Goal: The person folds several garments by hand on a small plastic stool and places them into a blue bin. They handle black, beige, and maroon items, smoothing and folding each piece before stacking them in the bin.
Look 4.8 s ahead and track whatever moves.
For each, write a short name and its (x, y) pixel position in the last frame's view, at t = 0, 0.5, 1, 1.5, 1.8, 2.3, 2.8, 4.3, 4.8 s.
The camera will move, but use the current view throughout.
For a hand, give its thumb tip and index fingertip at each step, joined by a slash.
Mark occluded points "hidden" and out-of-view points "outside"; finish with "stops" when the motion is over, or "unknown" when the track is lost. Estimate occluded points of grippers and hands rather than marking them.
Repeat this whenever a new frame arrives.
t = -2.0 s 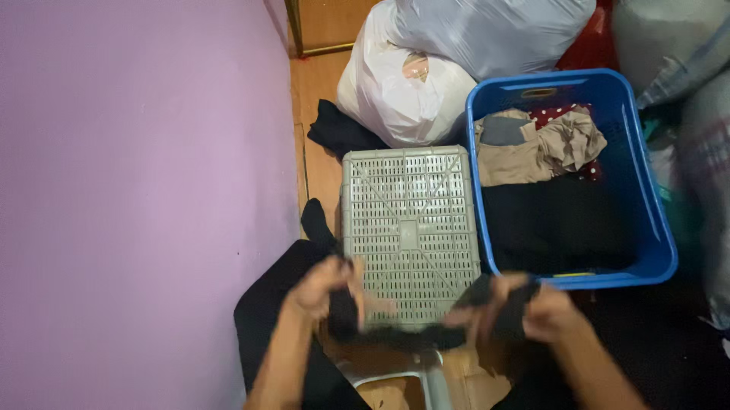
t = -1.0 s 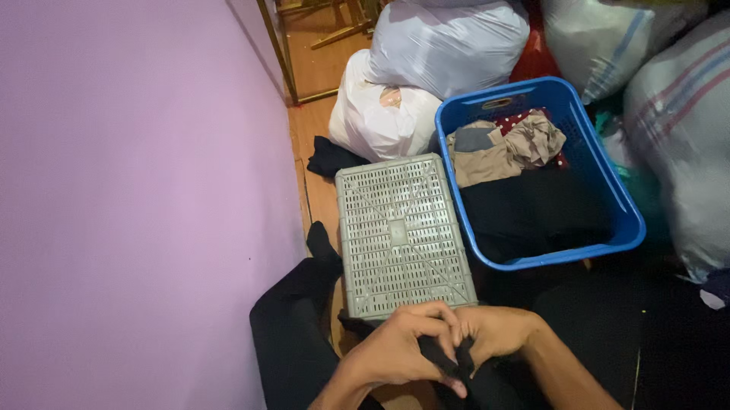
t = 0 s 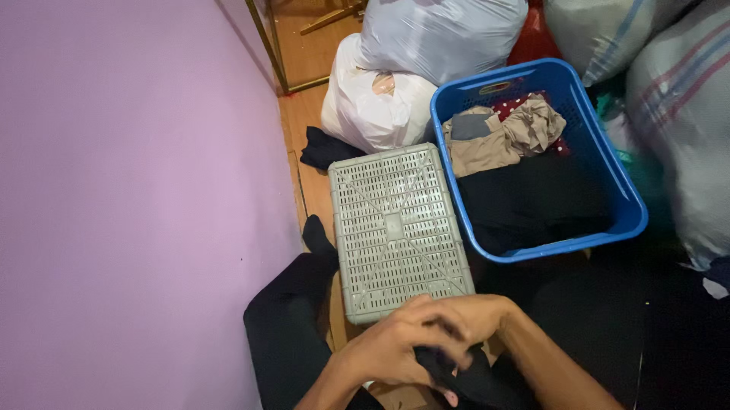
black garment: (456, 374) (410, 311) (402, 324) (433, 330) (414, 243) (412, 222) (417, 235) (420, 233) (414, 238)
left hand: (448, 391)/(457, 363) (404, 312)/(388, 301) (386, 306)/(367, 296) (402, 335)/(404, 318) (388, 181)/(395, 172) (377, 156)/(390, 145) (403, 277)/(404, 275) (376, 271)/(388, 247) (404, 245)/(383, 228)
right hand: (454, 371)/(422, 347) (428, 337)/(421, 311) (442, 353)/(450, 345) (483, 348)/(484, 340) (452, 187)/(443, 169) (456, 149)/(453, 142) (460, 299)/(452, 280) (478, 257)/(453, 230) (445, 237)/(436, 197)

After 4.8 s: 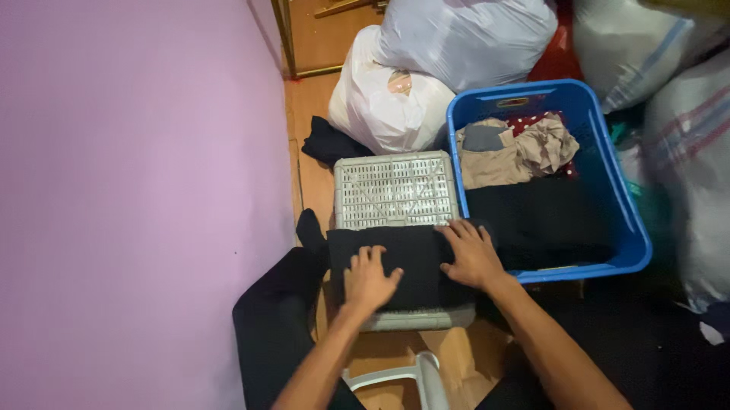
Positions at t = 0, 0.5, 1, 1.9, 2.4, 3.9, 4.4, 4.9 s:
black garment: (413, 266) (414, 289) (420, 320) (425, 316) (429, 319) (436, 307) (524, 226) (582, 151)
left hand: (401, 273)/(380, 250) (407, 285)/(367, 252) (370, 266)/(370, 247) (365, 268)/(380, 278) (409, 293)/(404, 264) (430, 298)/(399, 284) (510, 220)/(474, 197) (556, 183)/(544, 151)
right hand: (445, 269)/(441, 226) (453, 304)/(447, 269) (447, 325)/(417, 286) (458, 308)/(445, 288) (430, 309)/(418, 284) (439, 304)/(445, 290) (526, 222)/(570, 199) (545, 157)/(574, 125)

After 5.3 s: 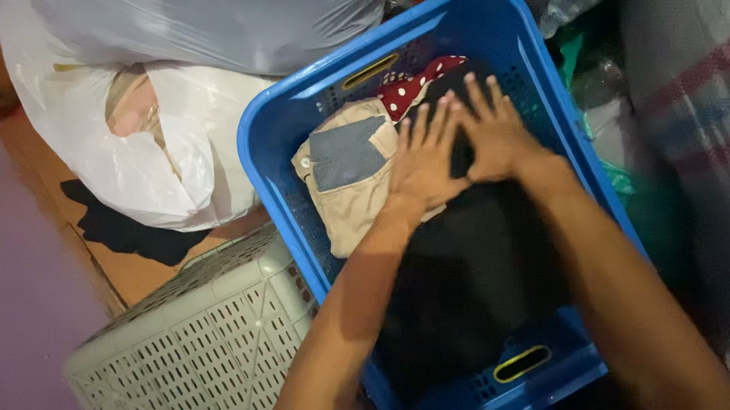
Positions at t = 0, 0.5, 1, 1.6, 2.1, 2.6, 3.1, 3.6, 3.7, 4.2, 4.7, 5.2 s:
black garment: (479, 131) (464, 139) (463, 147) (456, 127) stops
left hand: (464, 180)/(451, 106) (430, 161)/(425, 122) (426, 164)/(422, 126) (443, 249)/(435, 205) outside outside outside outside outside outside outside outside
right hand: (469, 177)/(454, 95) (419, 181)/(427, 119) (417, 189)/(424, 125) (460, 237)/(457, 210) outside outside outside outside outside outside outside outside

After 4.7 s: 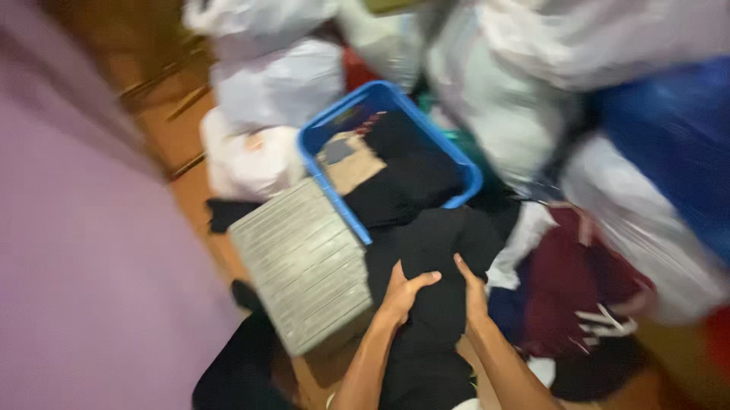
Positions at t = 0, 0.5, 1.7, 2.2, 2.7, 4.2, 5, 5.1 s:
black garment with white tag: (433, 268) (327, 297) (368, 335) (361, 329) (344, 333) (331, 334) (339, 319) (336, 322)
left hand: (437, 275)/(430, 251) (290, 341)/(300, 316) (304, 336)/(309, 328) (269, 341)/(276, 319) (287, 336)/(311, 332) (286, 322)/(291, 319) (307, 358)/(283, 357) (307, 365)/(282, 361)
right hand: (453, 263)/(442, 261) (311, 286)/(306, 285) (355, 297)/(350, 316) (353, 288)/(349, 292) (330, 284)/(318, 266) (318, 334)/(294, 331) (335, 293)/(320, 288) (348, 274)/(341, 266)

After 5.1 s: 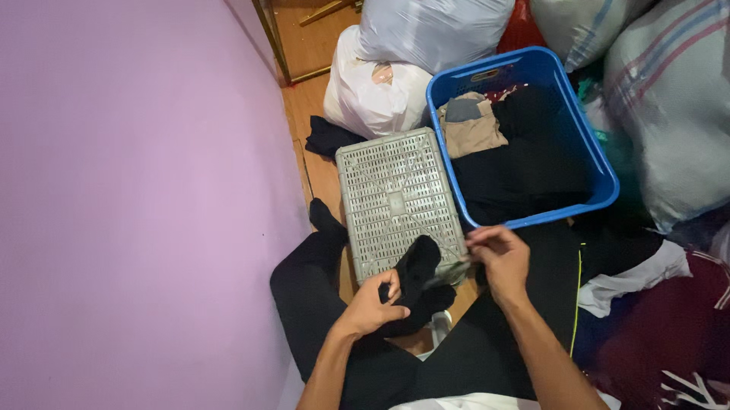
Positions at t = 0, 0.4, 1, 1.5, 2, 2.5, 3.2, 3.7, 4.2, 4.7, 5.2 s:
black garment with white tag: (417, 285) (425, 299) (404, 302) (409, 296) (421, 303) (421, 247) (397, 188) (408, 208) (415, 221) (398, 174) (404, 212)
left hand: (409, 313)/(388, 298) (406, 338)/(390, 318) (354, 278)/(351, 272) (334, 294)/(341, 284) (350, 319)/(382, 299) (346, 246)/(344, 249) (334, 167)/(341, 151) (369, 190)/(363, 174) (371, 212)/(366, 198) (352, 128)/(351, 117) (360, 250)/(363, 230)
right hand: (473, 249)/(472, 238) (431, 287)/(422, 250) (444, 294)/(447, 282) (490, 270)/(479, 251) (496, 287)/(486, 294) (488, 198)/(470, 206) (466, 144)/(442, 129) (455, 172)/(448, 153) (454, 185)/(441, 169) (443, 109)/(444, 109) (465, 244)/(459, 232)

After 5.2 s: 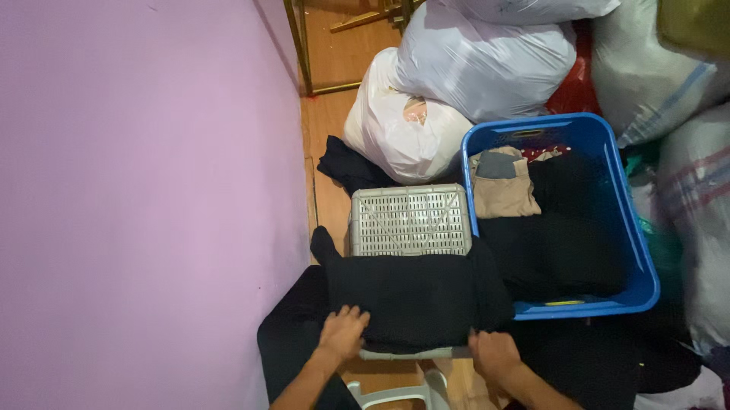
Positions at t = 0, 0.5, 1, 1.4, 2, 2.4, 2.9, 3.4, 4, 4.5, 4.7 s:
black garment with white tag: (413, 302) (420, 308) (413, 336) (415, 343) (430, 303) (442, 318) (432, 353) (444, 357) (437, 325) (418, 318) (416, 315)
left hand: (358, 344)/(365, 319) (383, 298)/(381, 262) (360, 309)/(363, 287) (365, 312)/(369, 290) (363, 302)/(367, 268) (395, 284)/(383, 272) (392, 296)/(397, 288) (403, 292)/(406, 288) (385, 283)/(401, 285) (367, 305)/(355, 285) (365, 305)/(347, 282)
right hand: (478, 353)/(472, 333) (481, 302)/(461, 257) (489, 342)/(496, 323) (490, 352)/(475, 329) (503, 277)/(494, 259) (489, 302)/(465, 282) (436, 385)/(402, 379) (393, 348)/(385, 309) (433, 308)/(418, 267) (481, 290)/(492, 290) (485, 294)/(494, 295)

